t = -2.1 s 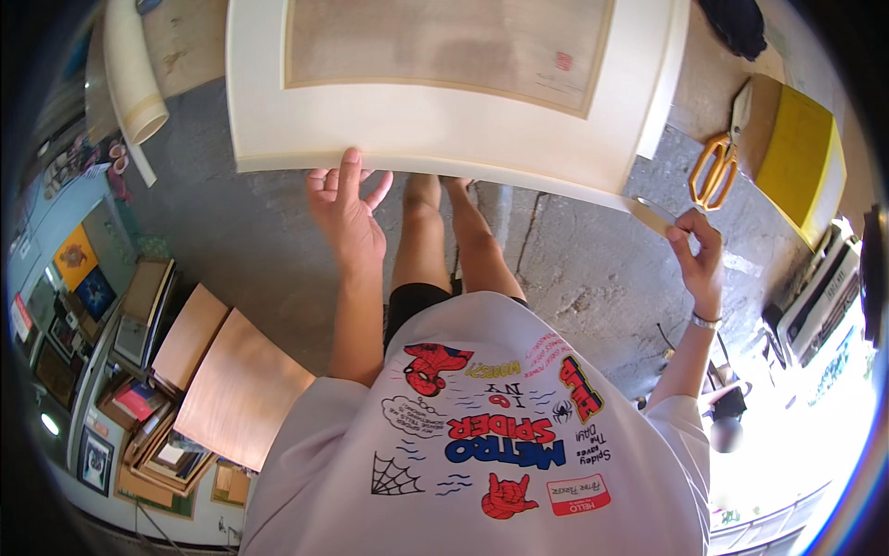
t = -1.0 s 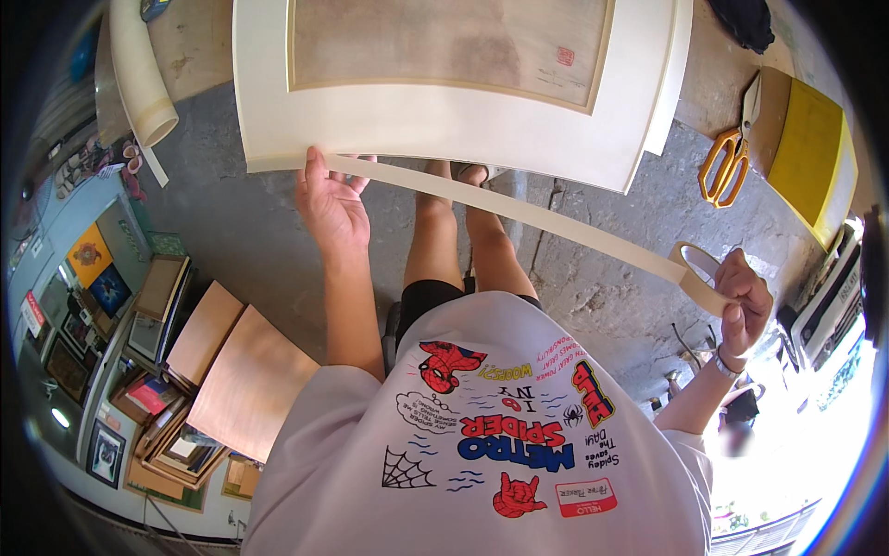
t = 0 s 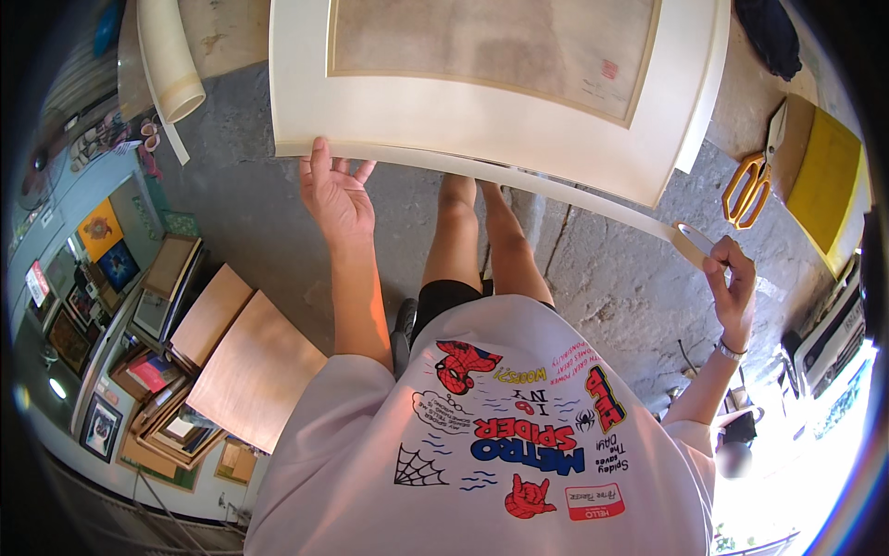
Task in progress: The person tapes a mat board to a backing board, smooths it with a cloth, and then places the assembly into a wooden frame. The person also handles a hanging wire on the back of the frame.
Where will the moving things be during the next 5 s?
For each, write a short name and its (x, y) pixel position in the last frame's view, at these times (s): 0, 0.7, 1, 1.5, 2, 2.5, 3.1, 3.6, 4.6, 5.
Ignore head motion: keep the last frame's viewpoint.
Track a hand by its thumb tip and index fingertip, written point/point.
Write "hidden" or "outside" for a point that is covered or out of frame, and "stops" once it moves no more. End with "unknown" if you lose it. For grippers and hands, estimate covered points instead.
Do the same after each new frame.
cream matted landscape picture: (492, 50) (484, 53) (482, 55) (482, 53) (477, 47) (483, 41) outside stops
roll of masking tape: (696, 246) (692, 236) stops
orange-handled scissors: (760, 167) (760, 167) (760, 167) (760, 167) (760, 167) (760, 167) (760, 167) (755, 165) (597, 288) (595, 282)
left hand: (317, 141)/(321, 134) (387, 141)/(382, 128) (395, 145)/(390, 130) (555, 175)/(542, 152) (596, 182)/(578, 153) (281, 144)/(284, 136) (658, 243)/(689, 222) (656, 223)/(663, 219) (660, 221)/(668, 221) (664, 222)/(670, 224)
right hand: (706, 261)/(717, 269) (700, 245)/(710, 252) (696, 243)/(706, 248) (695, 242)/(705, 248) (695, 238)/(706, 246) (696, 240)/(706, 248) (697, 235)/(699, 236) (739, 184)/(744, 187) (563, 306)/(576, 306) (563, 297)/(577, 299)

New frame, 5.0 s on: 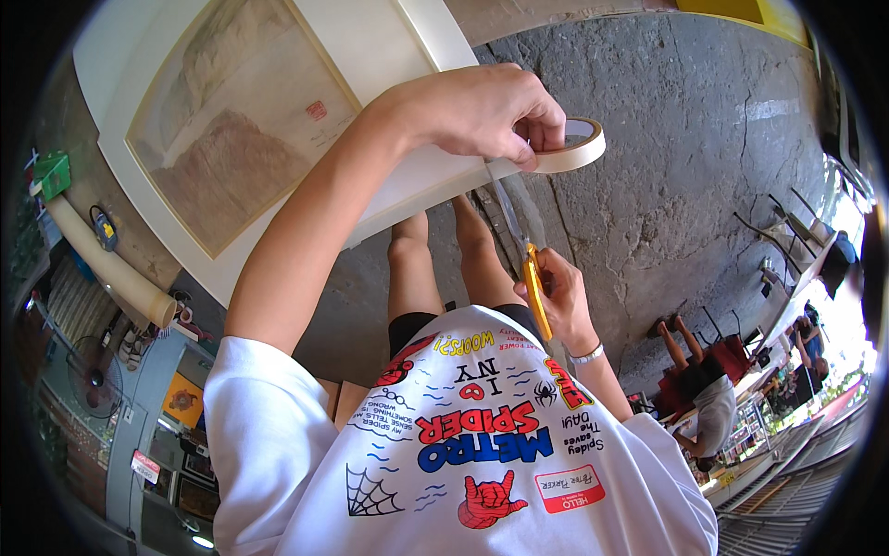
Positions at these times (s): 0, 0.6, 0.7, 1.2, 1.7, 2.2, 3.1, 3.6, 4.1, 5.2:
roll of masking tape: (567, 145) (567, 145) (569, 144) outside outside outside hidden hidden hidden hidden
orange-handled scissors: (528, 256) (533, 255) (532, 255) (617, 211) outside outside hidden hidden hidden hidden
dark navy cloth: outside outside outside outside outside hidden (423, 231) (483, 181) (275, 277) (415, 225)
left hand: (525, 161)/(541, 154) (527, 164)/(544, 155) (529, 163)/(545, 153) (564, 50)/(566, 14) (422, 65)/(429, 26) outside (255, 218)/(251, 175) (272, 157)/(260, 116) (283, 148)/(270, 110) (276, 146)/(268, 103)
right hand: (507, 287)/(532, 276) (511, 286)/(536, 279) (513, 283)/(537, 277) (603, 229)/(613, 235) outside unknown

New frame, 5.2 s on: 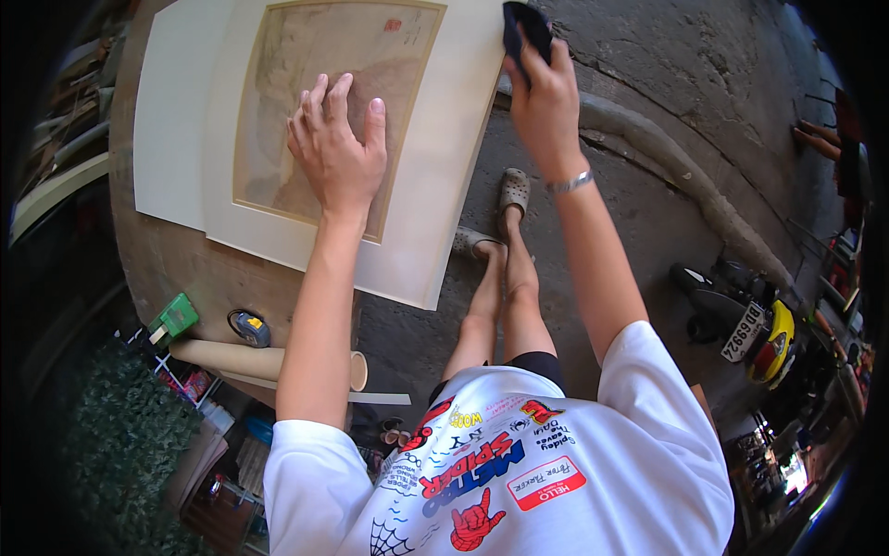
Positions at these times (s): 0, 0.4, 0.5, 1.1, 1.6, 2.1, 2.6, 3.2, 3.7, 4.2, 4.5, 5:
dark navy cloth: (526, 33) (543, 16) (530, 38) (438, 308) (458, 249) (527, 56) (534, 19) outside (502, 106) (445, 287) (453, 317) (444, 299)
right hand: (511, 65)/(516, 33) (525, 36)/(527, 17) (511, 72)/(514, 47) (433, 338)/(426, 311) (435, 276)/(445, 240) (484, 84)/(497, 65) (506, 35)/(506, 48) (529, 1)/(519, 27) (474, 136)/(482, 134) (429, 310)/(434, 288) (439, 334)/(440, 320) (435, 303)/(431, 293)

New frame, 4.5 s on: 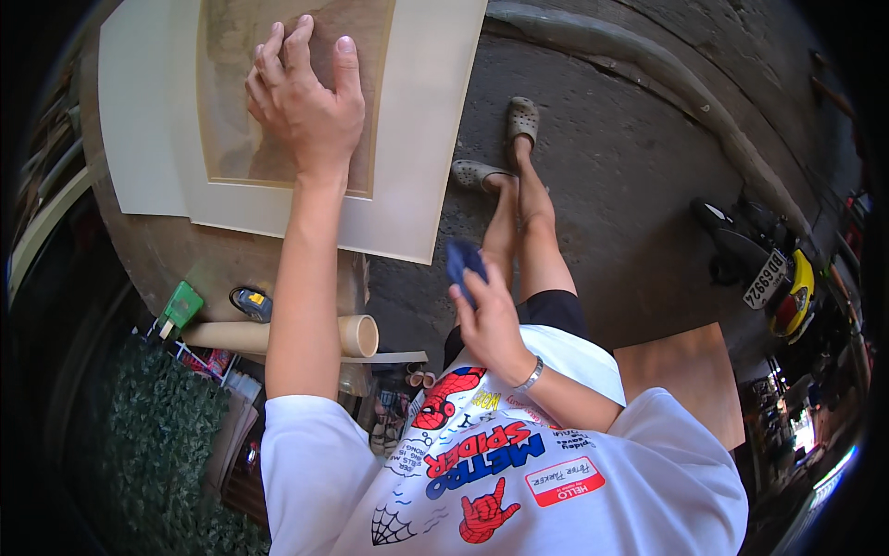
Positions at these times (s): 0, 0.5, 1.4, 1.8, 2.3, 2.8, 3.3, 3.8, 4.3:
cream matted landscape picture: (292, 76) (294, 72) (308, 57) (305, 59) (300, 81) (307, 56) (308, 48) (329, 50) (319, 44)
dark navy cloth: (465, 267) (453, 252) outside outside outside (505, 74) hidden hidden hidden
left hand: (350, 42)/(313, 20) (353, 40)/(318, 17) (360, 48)/(322, 22) (361, 48)/(322, 22) (340, 28)/(310, 10) (383, 29)/(339, 5) (530, 27)/(496, 16) (508, 67)/(518, 64) (503, 60)/(506, 57)
right hand: (451, 288)/(452, 271) (443, 256)/(438, 244) outside outside outside (525, 100)/(493, 75) unknown

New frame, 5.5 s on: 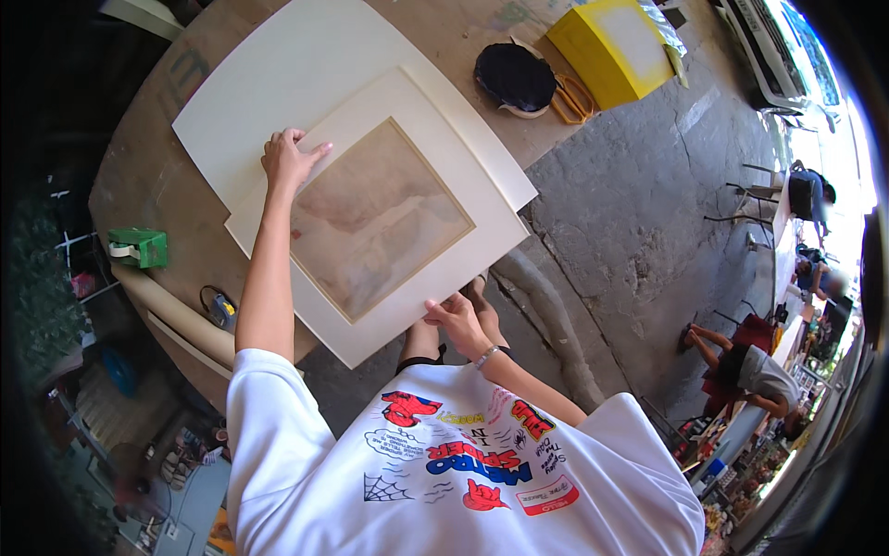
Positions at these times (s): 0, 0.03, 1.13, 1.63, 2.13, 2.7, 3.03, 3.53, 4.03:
cream matted landscape picture: (372, 218) (372, 218) (380, 240) stops
roll of masking tape: (528, 108) (528, 108) (528, 65) (500, 317) (523, 295) (585, 207) (583, 201) (581, 203) (574, 198)
left hand: (320, 146)/(296, 138) (323, 145)/(298, 137) (474, 327)/(474, 325) (472, 340)/(462, 337) (390, 376)/(390, 376) (346, 363)/(346, 362) (347, 363)/(347, 363) (345, 363)/(346, 364) (346, 361)/(339, 370)
right hand: (424, 301)/(422, 298) (426, 301)/(424, 297) (547, 60)/(532, 69) (513, 340)/(513, 327) (539, 313)/(546, 296) (606, 203)/(617, 199) (605, 197)/(613, 194) (601, 198)/(613, 196) (590, 190)/(606, 187)

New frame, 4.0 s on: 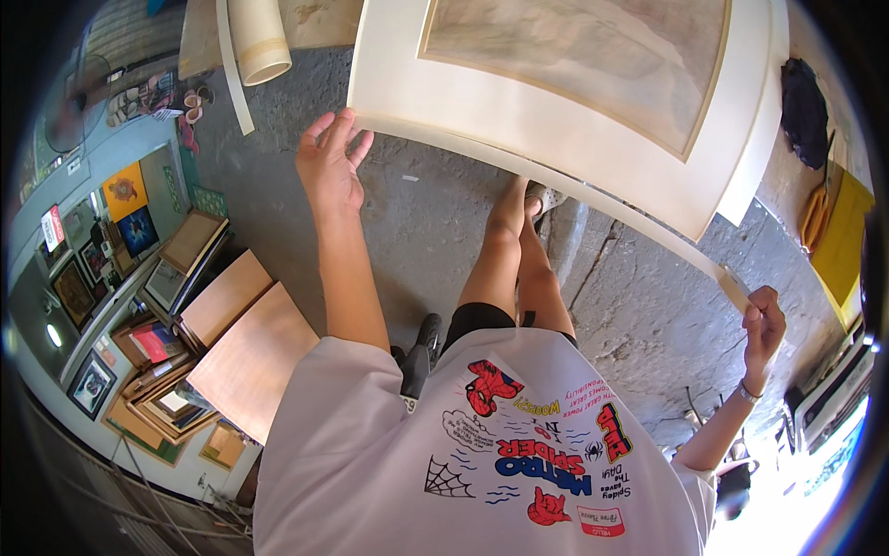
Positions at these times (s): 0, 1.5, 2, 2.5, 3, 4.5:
cream matted landscape picture: (581, 53) (582, 67) (582, 69) (590, 55) (607, 24) (607, 24)
roll of masking tape: (736, 291) (719, 273) (716, 271) (717, 270) (716, 268) (697, 237)
left hand: (350, 112)/(332, 115) (496, 150)/(471, 144) (492, 148)/(475, 140) (677, 235)/(669, 221) (502, 158)/(497, 147) (675, 237)/(690, 225)
right hand: (751, 306)/(751, 319) (731, 285)/(734, 293) (728, 283)/(731, 290) (728, 279)/(732, 289) (725, 278)/(727, 284) (800, 184)/(811, 184)

